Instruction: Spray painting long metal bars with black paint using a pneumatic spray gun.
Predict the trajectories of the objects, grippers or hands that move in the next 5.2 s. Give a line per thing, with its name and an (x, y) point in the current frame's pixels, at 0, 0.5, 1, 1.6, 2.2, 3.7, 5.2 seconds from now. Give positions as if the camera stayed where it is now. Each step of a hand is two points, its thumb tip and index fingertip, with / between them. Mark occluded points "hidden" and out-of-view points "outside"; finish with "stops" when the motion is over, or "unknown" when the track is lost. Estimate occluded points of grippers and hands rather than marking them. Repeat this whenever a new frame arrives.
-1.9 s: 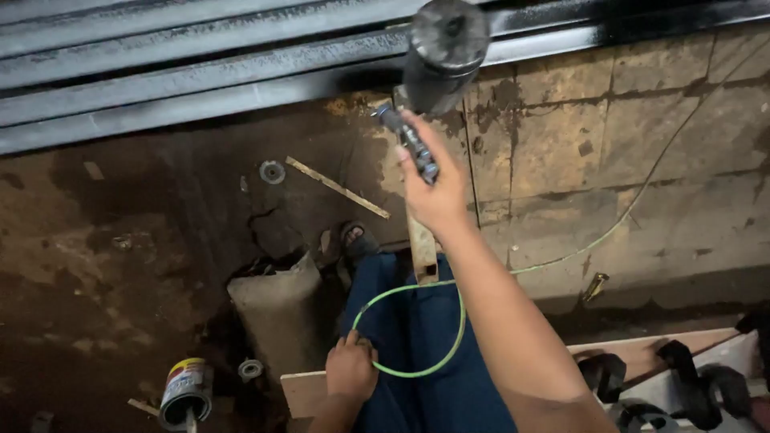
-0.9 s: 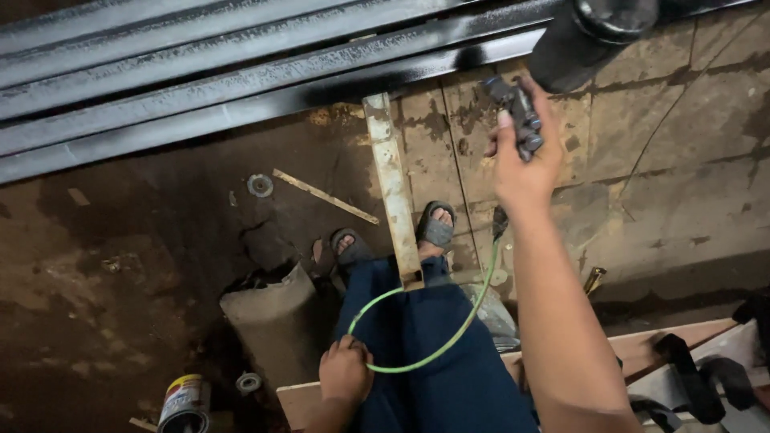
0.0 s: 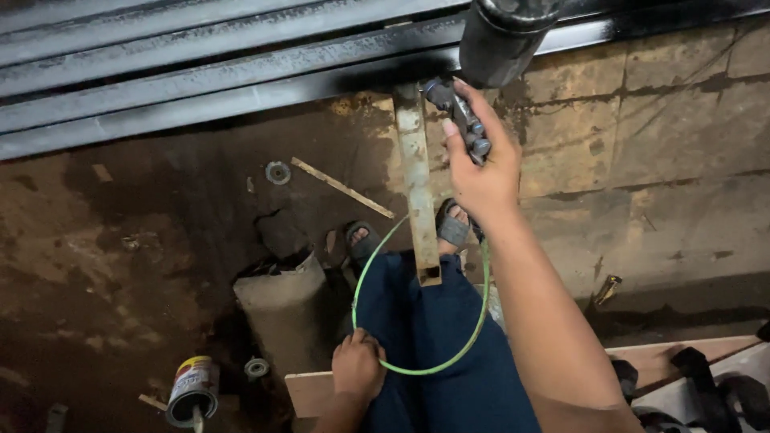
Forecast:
pneumatic spray gun with black paint cup: (479, 72) (420, 80) (424, 77) (484, 67) (562, 63) (396, 66) (626, 39)
thin green air hose: (440, 367) (435, 368) (435, 368) (438, 363) (442, 353) (428, 361) (455, 327)
left hand: (380, 349)/(376, 350) (377, 349)/(375, 350) (378, 348)/(375, 349) (378, 348)/(375, 350) (381, 346)/(380, 344) (379, 347)/(374, 347) (392, 345)/(388, 337)
right hand: (452, 125)/(459, 89) (401, 138)/(406, 99) (404, 128)/(408, 91) (455, 111)/(465, 75) (518, 99)/(541, 63) (383, 113)/(385, 75) (570, 81)/(610, 35)

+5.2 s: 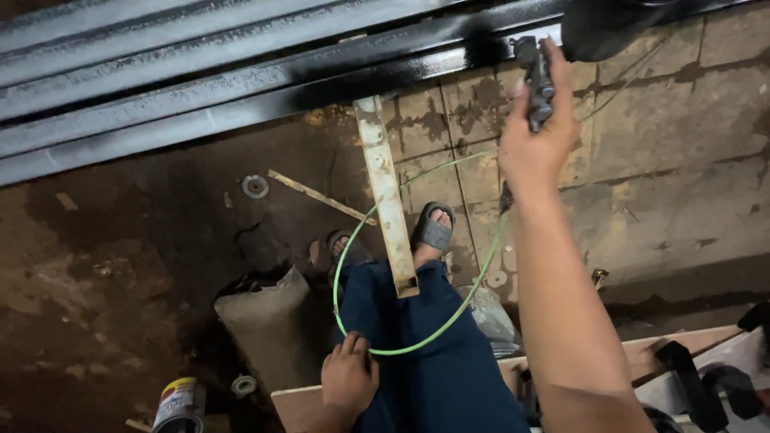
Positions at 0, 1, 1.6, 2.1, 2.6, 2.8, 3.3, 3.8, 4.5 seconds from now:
pneumatic spray gun with black paint cup: (570, 46) (403, 66) (341, 83) (448, 54) (578, 37) (562, 29) (437, 50) (373, 58) (334, 59)
thin green air hose: (434, 337) (417, 356) (413, 358) (422, 351) (433, 332) (440, 335) (431, 351) (425, 353) (420, 351)
right hand: (521, 89)/(553, 43) (381, 122)/(388, 82) (333, 141)/(328, 98) (417, 104)/(431, 63) (526, 71)/(552, 30) (524, 65)/(544, 26) (410, 107)/(421, 62) (361, 113)/(362, 72) (328, 108)/(324, 65)

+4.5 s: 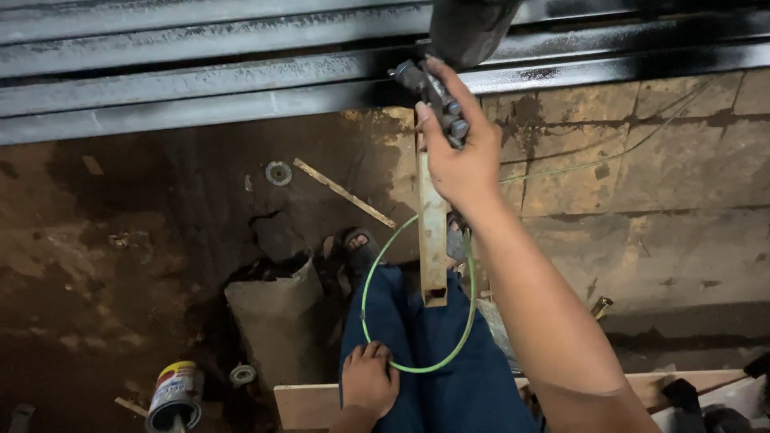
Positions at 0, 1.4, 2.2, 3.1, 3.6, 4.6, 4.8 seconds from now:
pneumatic spray gun with black paint cup: (445, 60) (638, 59) (626, 70) (698, 83) (556, 86) (531, 52) (578, 51)
thin green air hose: (443, 363) (464, 342) (469, 349) (469, 339) (455, 363) (442, 349) (445, 339)
left hand: (393, 366)/(390, 359) (404, 359)/(402, 346) (410, 361)/(406, 348) (411, 361)/(406, 348) (406, 367)/(399, 360) (401, 367)/(397, 356) (400, 368)/(396, 350)
right hand: (424, 110)/(433, 65) (603, 89)/(639, 49) (587, 104)/(616, 65) (643, 111)/(697, 72) (519, 122)/(539, 83) (497, 92)/(520, 51) (540, 80)/(566, 43)

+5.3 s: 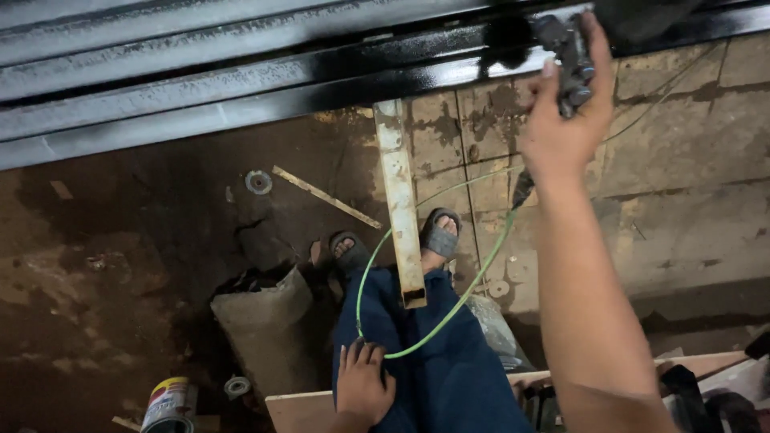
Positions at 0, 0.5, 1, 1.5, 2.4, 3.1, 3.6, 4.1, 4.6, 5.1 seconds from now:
pneumatic spray gun with black paint cup: (592, 31) (526, 39) (439, 45) (361, 55) (493, 32) (667, 8) (599, 10) (533, 14) (488, 10) outside
thin green air hose: (436, 330) (441, 338) (433, 343) (421, 349) (434, 331) (465, 322) (459, 329) (453, 335) (446, 336) (454, 318)
left hand: (389, 373)/(385, 350) (388, 374)/(382, 352) (385, 375)/(379, 358) (380, 374)/(375, 360) (388, 368)/(383, 351) (395, 371)/(401, 340) (394, 371)/(401, 343) (391, 371)/(393, 344) (393, 369)/(395, 345) (397, 368)/(399, 337)
right hand: (553, 65)/(590, 23) (493, 81)/(519, 33) (417, 89)/(430, 45) (350, 97)/(351, 53) (470, 64)/(488, 18) (639, 40)/(650, 17) (572, 27)/outside (506, 46)/(509, 13) (470, 42)/(473, 6) (545, 21)/outside

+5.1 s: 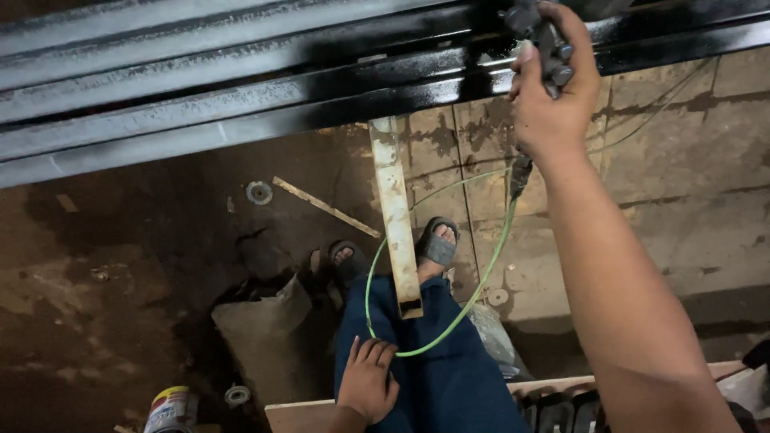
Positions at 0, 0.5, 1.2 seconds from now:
pneumatic spray gun with black paint cup: (553, 24) (571, 36) (425, 31)
thin green air hose: (451, 327) (456, 333) (428, 355)
left hand: (395, 377)/(397, 346) (393, 377)/(397, 347) (383, 384)/(384, 363)
right hand: (530, 44)/(542, 13) (534, 62)/(548, 29) (399, 85)/(395, 51)

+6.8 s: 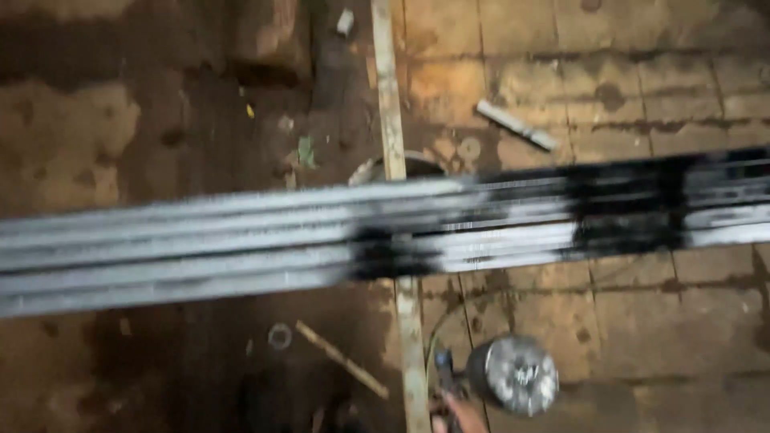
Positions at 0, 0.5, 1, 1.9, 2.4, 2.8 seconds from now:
pneumatic spray gun with black paint cup: (486, 378) (501, 377) (489, 378) (541, 259) (462, 270) (405, 276)
thin green air hose: (431, 349) (461, 325) outside outside outside outside
right hand: (442, 401)/(438, 385) (454, 411)/(460, 391) (443, 414)/(447, 388) (502, 289)/(508, 268) (429, 301)/(432, 278) (379, 320)/(380, 293)

